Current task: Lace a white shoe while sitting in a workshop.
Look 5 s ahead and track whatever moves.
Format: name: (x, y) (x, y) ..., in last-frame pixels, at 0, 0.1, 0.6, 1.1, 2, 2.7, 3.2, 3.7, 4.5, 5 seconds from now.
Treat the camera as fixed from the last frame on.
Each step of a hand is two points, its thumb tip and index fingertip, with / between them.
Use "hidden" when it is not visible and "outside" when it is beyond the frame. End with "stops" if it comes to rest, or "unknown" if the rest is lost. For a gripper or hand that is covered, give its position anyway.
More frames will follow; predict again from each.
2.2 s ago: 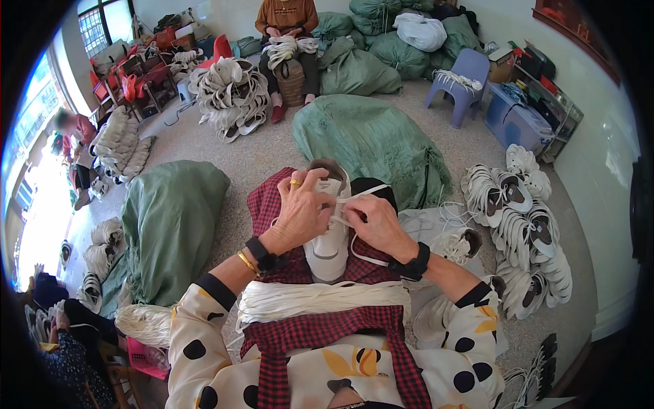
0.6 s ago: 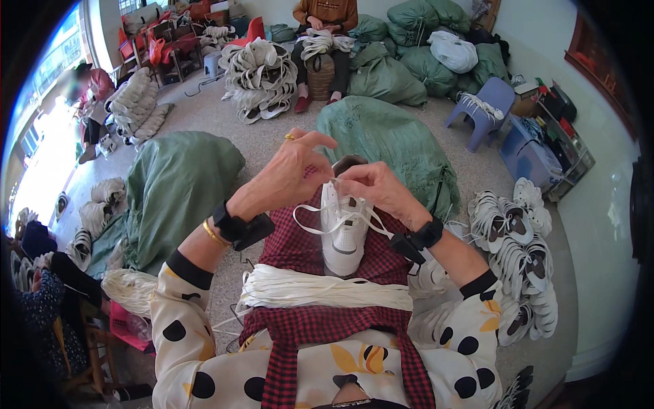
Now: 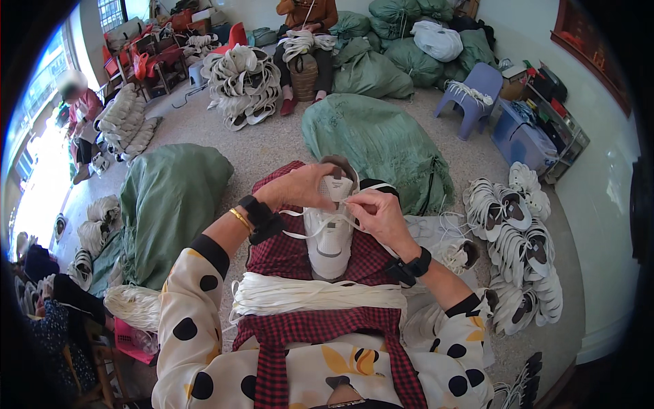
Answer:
left hand: (333, 200)/(343, 169) (326, 206)/(337, 180) (321, 204)/(333, 182) (324, 204)/(333, 182) (325, 205)/(333, 184) (323, 207)/(324, 200) (263, 197)/(259, 198) (126, 173)/(124, 178) (302, 201)/(299, 200) (291, 189)/(285, 196)
right hand: (351, 208)/(347, 204) (349, 208)/(347, 204) (348, 206)/(347, 202) (351, 208)/(349, 204) (341, 206)/(346, 202) (343, 201)/(346, 194) (347, 195)/(349, 192) (359, 195)/(364, 189) (434, 167)/(437, 177) (346, 198)/(351, 201)

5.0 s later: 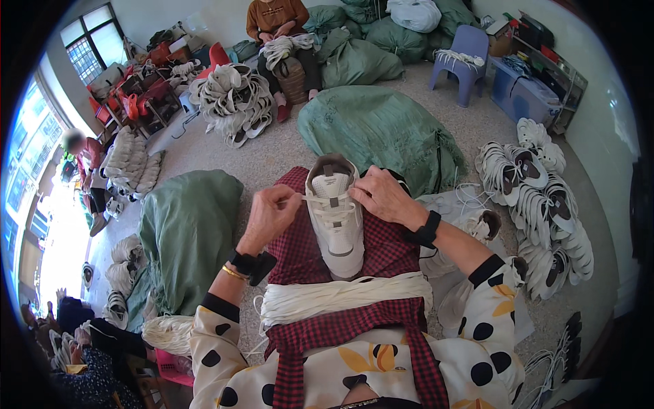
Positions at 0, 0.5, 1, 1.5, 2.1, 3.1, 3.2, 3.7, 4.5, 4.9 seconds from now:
left hand: (296, 196)/(292, 203) (314, 189)/(311, 178) (321, 197)/(322, 180) (323, 186)/(325, 185) (337, 181)/(335, 155) (228, 211)/(232, 204) (173, 213)/(177, 205) (121, 233)/(118, 221) (306, 204)/(308, 201) (306, 210)/(307, 207)
right hand: (353, 193)/(359, 194) (360, 180)/(375, 188) (350, 173)/(355, 168) (358, 180)/(366, 181) (342, 183)/(352, 180) (420, 184)/(416, 179) (477, 156)/(470, 148) (552, 139)/(549, 126) (360, 200)/(365, 198) (359, 197)/(363, 195)

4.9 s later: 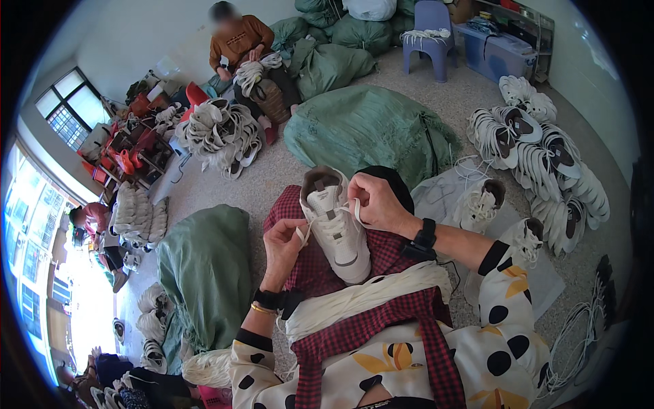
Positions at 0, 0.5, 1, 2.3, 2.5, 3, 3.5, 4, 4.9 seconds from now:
left hand: (305, 227)/(305, 223) (305, 221)/(303, 215) (311, 219)/(309, 218) (281, 229)/(282, 219) (319, 221)/(322, 218) (330, 203)/(331, 197) (264, 199)/(266, 196) (244, 223)/(240, 214) (292, 225)/(293, 217)
right hand: (352, 202)/(354, 199) (345, 204)/(341, 192) (327, 199)/(311, 197) (378, 166)/(367, 158) (349, 204)/(335, 187) (350, 207)/(341, 194) (347, 202)/(344, 195) (369, 190)/(363, 187) (353, 212)/(354, 204)

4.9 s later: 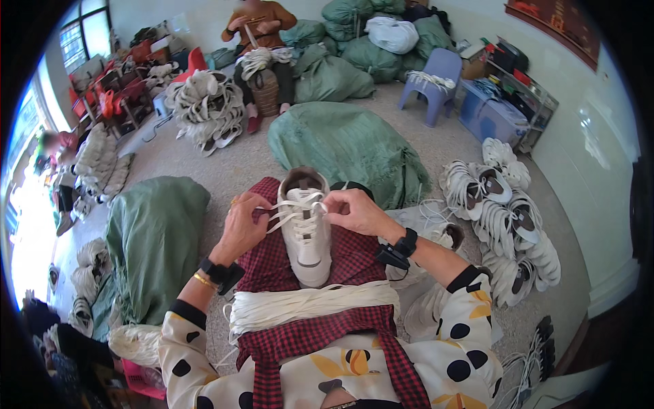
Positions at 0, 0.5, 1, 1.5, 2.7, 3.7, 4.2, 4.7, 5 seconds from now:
left hand: (261, 217)/(265, 209) (269, 212)/(271, 207) (274, 208)/(274, 206) (252, 194)/(251, 186) (280, 224)/(275, 217) (277, 214)/(273, 207) (282, 199)/(278, 196) (261, 213)/(255, 202) (229, 215)/(230, 200)
right hand: (326, 220)/(328, 213) (336, 201)/(338, 199) (342, 199)/(331, 186) (323, 201)/(324, 197) (332, 199)/(338, 205) (344, 199)/(342, 186) (330, 205)/(336, 202) (358, 196)/(358, 188) (379, 187)/(375, 182)

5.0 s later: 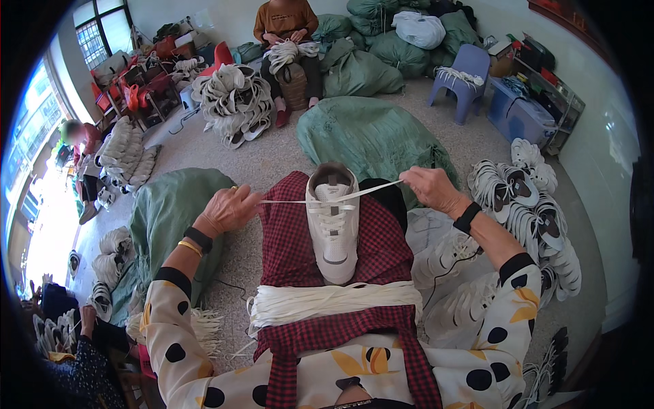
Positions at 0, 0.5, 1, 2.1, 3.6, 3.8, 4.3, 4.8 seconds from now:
white shoe upper: (333, 223) (333, 223) (333, 223) (334, 224) (334, 226) (335, 225) (340, 234) (331, 227)
white shoelace: (333, 204) (334, 203) (333, 203) (348, 208) (333, 211) (333, 209) (329, 206) (341, 199)
left hand: (256, 208)/(256, 193) (222, 204)/(223, 195) (196, 202)/(199, 194) (336, 195)/(339, 190) (308, 198)/(306, 195) (308, 203)/(308, 199) (321, 196)/(317, 194) (288, 177)/(293, 177)
right hand: (408, 184)/(404, 180) (441, 179)/(438, 176) (469, 173)/(466, 164) (351, 195)/(353, 190) (328, 197)/(322, 186) (329, 196)/(323, 184) (334, 191)/(329, 181) (380, 170)/(380, 166)

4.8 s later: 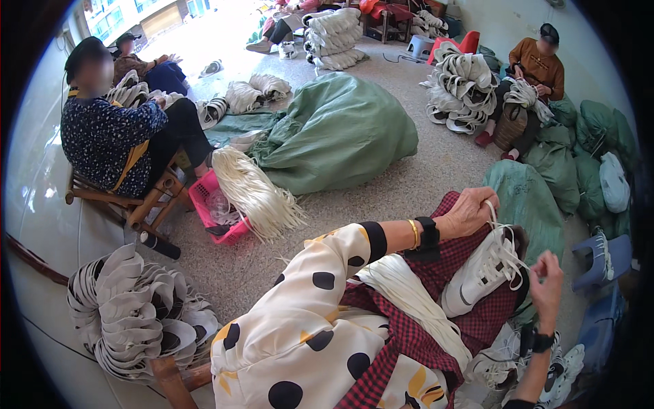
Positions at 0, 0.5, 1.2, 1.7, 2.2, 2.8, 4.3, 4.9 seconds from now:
white shoe upper: (483, 271) (477, 270) (516, 297) (524, 305) (473, 286) hidden hidden hidden
white shoelace: (501, 258) (488, 251) (544, 299) (549, 313) (478, 284) hidden hidden hidden
white shoe upper: hidden hidden (470, 272) (503, 224) (474, 231) (477, 269) (487, 270) (487, 270)
left hand: (493, 204)/(493, 207) (462, 225)/(470, 219) (505, 236)/(496, 232) (501, 165)/(495, 165) (485, 168)/(485, 174) (501, 218)/(493, 215) (467, 260)/(466, 252) (451, 313)/(448, 309)
right hand: (535, 269)/(539, 267) (509, 245)/(513, 242) (557, 274)/(542, 261) (561, 288)/(550, 274) (499, 239)/(501, 243) (488, 284)/(521, 259) (479, 304)/(492, 288) (458, 322)/(459, 323)

